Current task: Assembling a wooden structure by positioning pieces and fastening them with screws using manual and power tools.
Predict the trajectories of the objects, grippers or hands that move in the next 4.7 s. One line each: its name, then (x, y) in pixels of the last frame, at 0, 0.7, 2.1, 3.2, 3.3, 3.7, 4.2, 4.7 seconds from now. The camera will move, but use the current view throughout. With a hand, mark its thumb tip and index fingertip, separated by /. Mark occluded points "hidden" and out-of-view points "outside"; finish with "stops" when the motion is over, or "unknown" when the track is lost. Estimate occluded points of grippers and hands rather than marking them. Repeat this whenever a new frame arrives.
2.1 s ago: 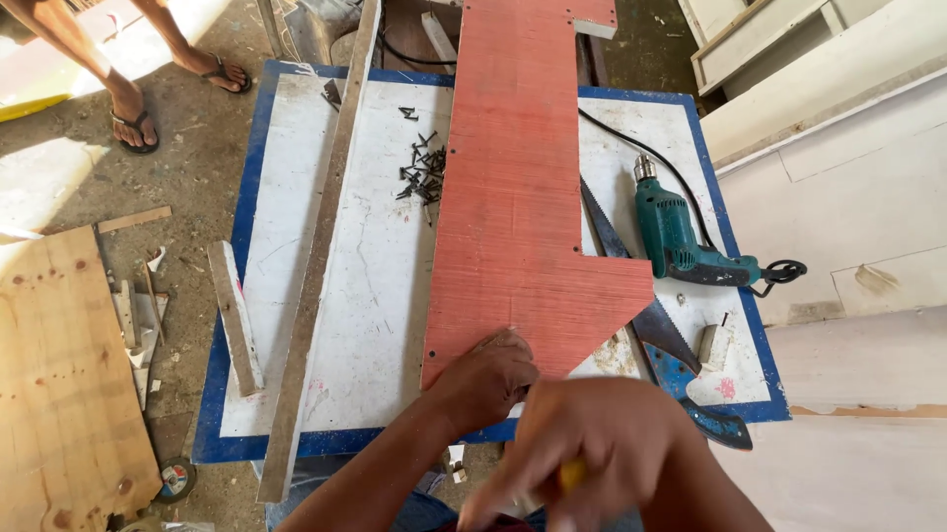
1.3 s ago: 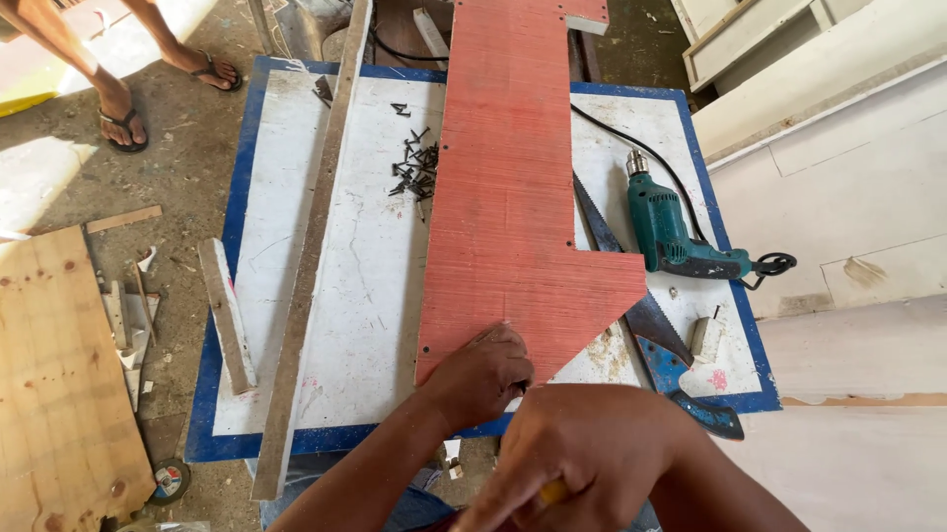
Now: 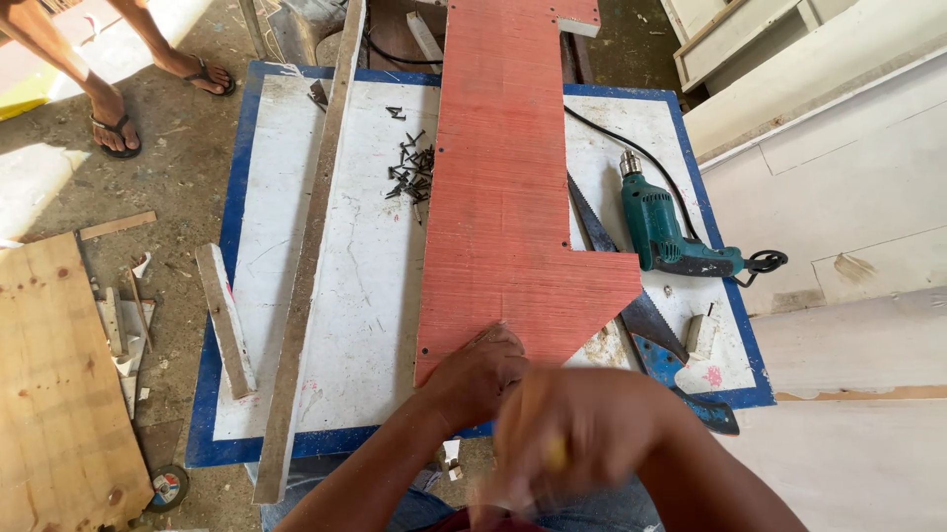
orange-handled screwdriver: (555, 449) (554, 353) hidden (633, 364) (630, 368) (620, 377) (613, 384) hidden
left hand: (528, 379)/(512, 388) (533, 387)/(515, 388) (565, 427)/(556, 393) unknown
right hand: (519, 510)/(518, 513) (535, 306)/(523, 284) (571, 320)/(549, 284) (618, 444)/(540, 418) (580, 403)/(518, 362) (565, 342)/(538, 300) (601, 451)/(531, 433) (564, 335)/(515, 315)

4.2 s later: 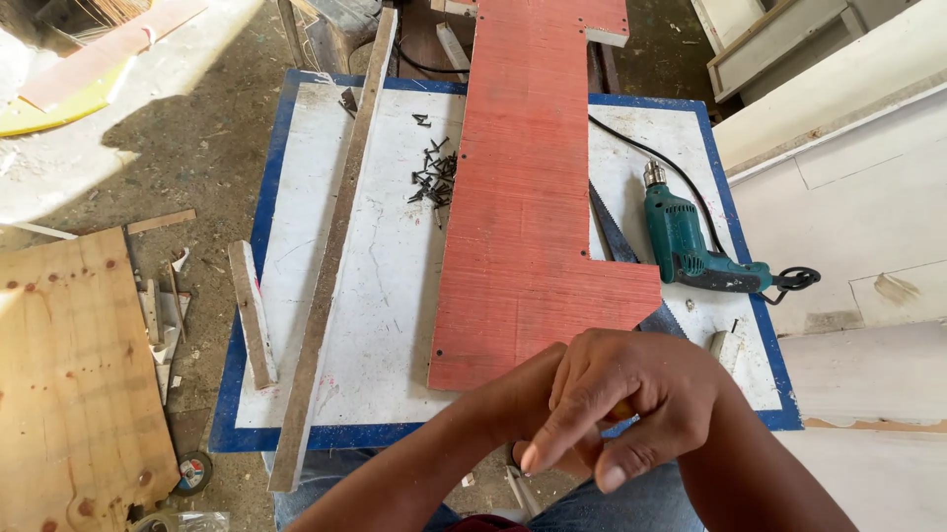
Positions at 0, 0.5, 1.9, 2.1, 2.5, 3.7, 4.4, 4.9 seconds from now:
orange-handled screwdriver: (618, 409) hidden hidden (553, 387) (576, 384) (400, 313) (375, 253) (375, 253)
black screw: hidden hidden hidden hidden (531, 408) hidden (550, 403) (550, 403)
left hand: (605, 421)/(591, 444) (586, 427)/(569, 438) (626, 370)/(614, 354) (578, 426)/(577, 403) (501, 394)/(525, 355) (405, 276)/(405, 257) (449, 344)/(427, 356) (479, 357)/(455, 366)
right hand: (596, 483)/(526, 460) (565, 360)/(517, 337) (577, 322)/(555, 298) (573, 326)/(545, 310) (565, 347)/(557, 318) (534, 389)/(531, 364) (646, 395)/(645, 375) (609, 363)/(607, 357)

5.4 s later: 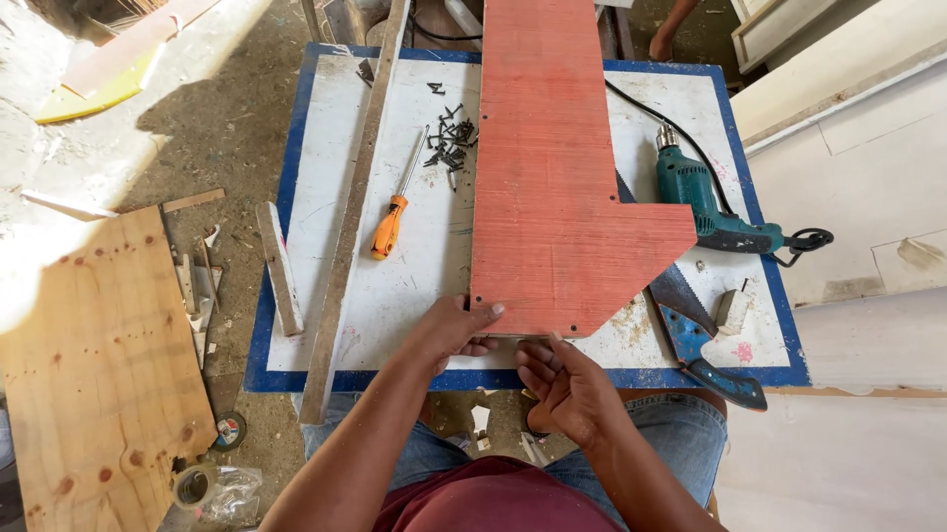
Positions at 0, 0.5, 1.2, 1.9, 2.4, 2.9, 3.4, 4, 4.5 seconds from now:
red plywood panel assembly: (546, 145) (542, 135) (542, 122) (543, 140) (536, 151) (529, 152) stops
teal corded drill: (694, 204) (694, 204) (708, 188) (832, 193) (826, 289) (602, 318) (598, 313) (580, 318) (534, 310)
left hand: (504, 307)/(499, 307) (479, 287)/(476, 296) (456, 270)/(438, 291) (488, 303)/(466, 323) (493, 320)/(468, 313) (492, 349)/(482, 319) (482, 340)/(481, 318) stops
right hand: (561, 338)/(541, 334) (695, 267)/(699, 245) (728, 238)/(732, 176) (828, 257)/(842, 234) (926, 326)/(900, 312) (643, 361)/(633, 273) (637, 353)/(618, 281) (620, 355)/(594, 278) (569, 337)/(525, 279)

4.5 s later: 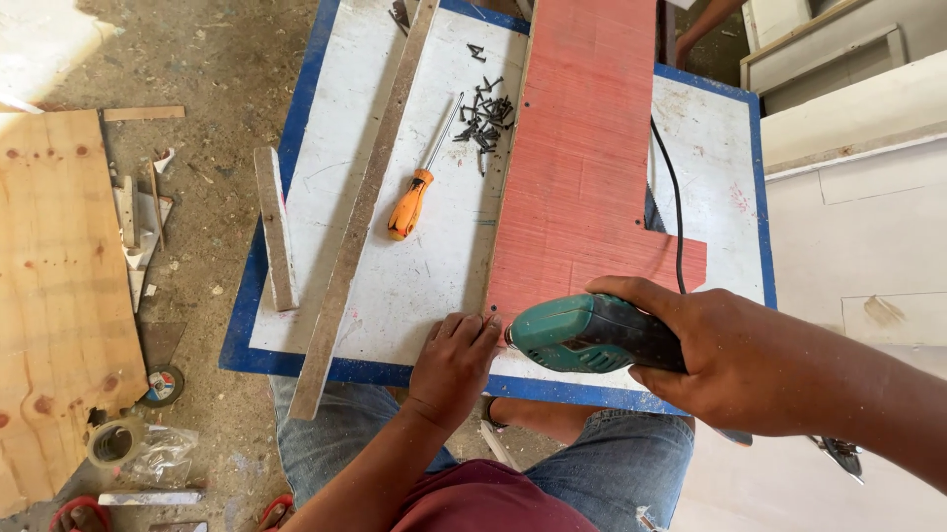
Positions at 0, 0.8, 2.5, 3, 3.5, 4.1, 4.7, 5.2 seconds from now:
teal corded drill: (592, 334) (589, 327) outside (845, 162) (726, 190) (722, 201) stops
right hand: (636, 374)/(584, 296) (628, 365)/(582, 285) (944, 337)/(939, 257) (846, 229)/(871, 158) (727, 243)/(743, 183) (534, 148)/(522, 138) (508, 202)/(511, 212) (510, 332)/(501, 330)

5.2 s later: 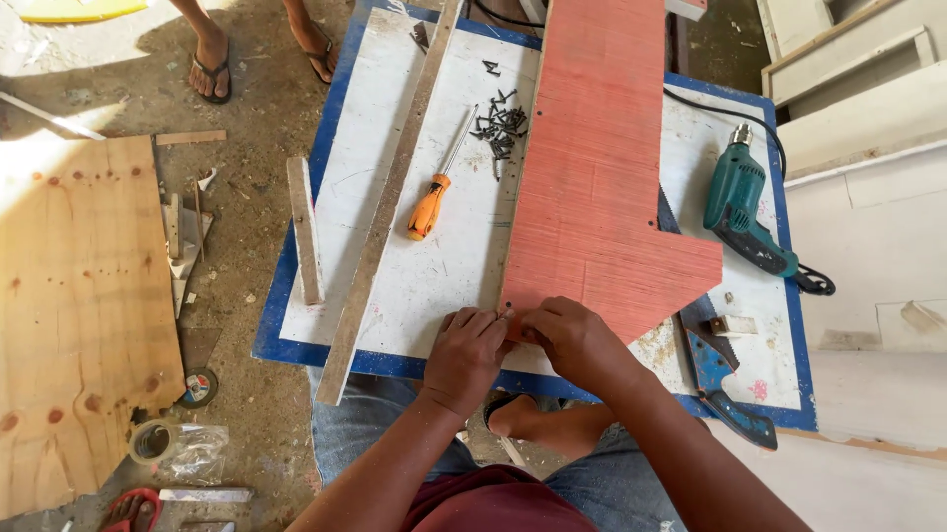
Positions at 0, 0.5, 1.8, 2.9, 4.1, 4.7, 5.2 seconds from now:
red plywood panel assembly: (596, 155) (576, 155) (605, 157) stops
orange-handled screwdriver: (440, 185) (440, 185) (613, 303) (611, 313) (586, 315) (597, 309) (620, 335)
left hand: (506, 333)/(509, 321) (504, 333)/(509, 322) (533, 335)/(525, 331) stops
right hand: (526, 330)/(518, 328) (518, 332)/(522, 329) (684, 255)/(658, 252) (629, 314)/(600, 301) (566, 302)/(584, 304) (573, 308)/(617, 288) (567, 338)/(616, 338)

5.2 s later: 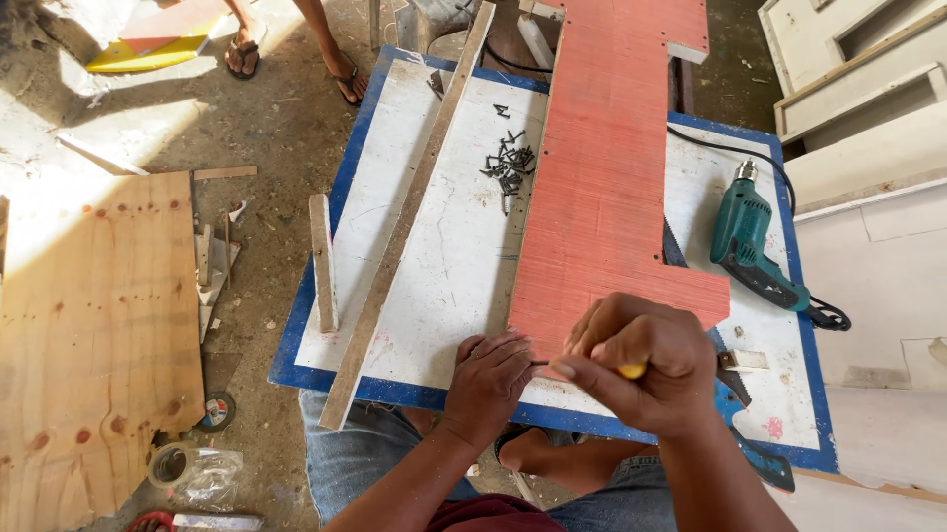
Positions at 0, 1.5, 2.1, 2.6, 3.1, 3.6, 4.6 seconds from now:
orange-handled screwdriver: (610, 366) hidden hidden hidden (613, 337) (592, 349) hidden
left hand: (534, 367)/(533, 360) (633, 393)/(629, 391) (625, 358)/(613, 358) (620, 372)/(611, 367) (616, 371)/(603, 371) (595, 356)/(588, 363) (592, 332)/(579, 338)
right hand: (556, 369)/(603, 369) (601, 365)/(572, 373) (568, 311)/(528, 335) (568, 333)/(541, 333) (602, 297)/(577, 305) (601, 285)/(567, 266) (595, 283)/(576, 262)

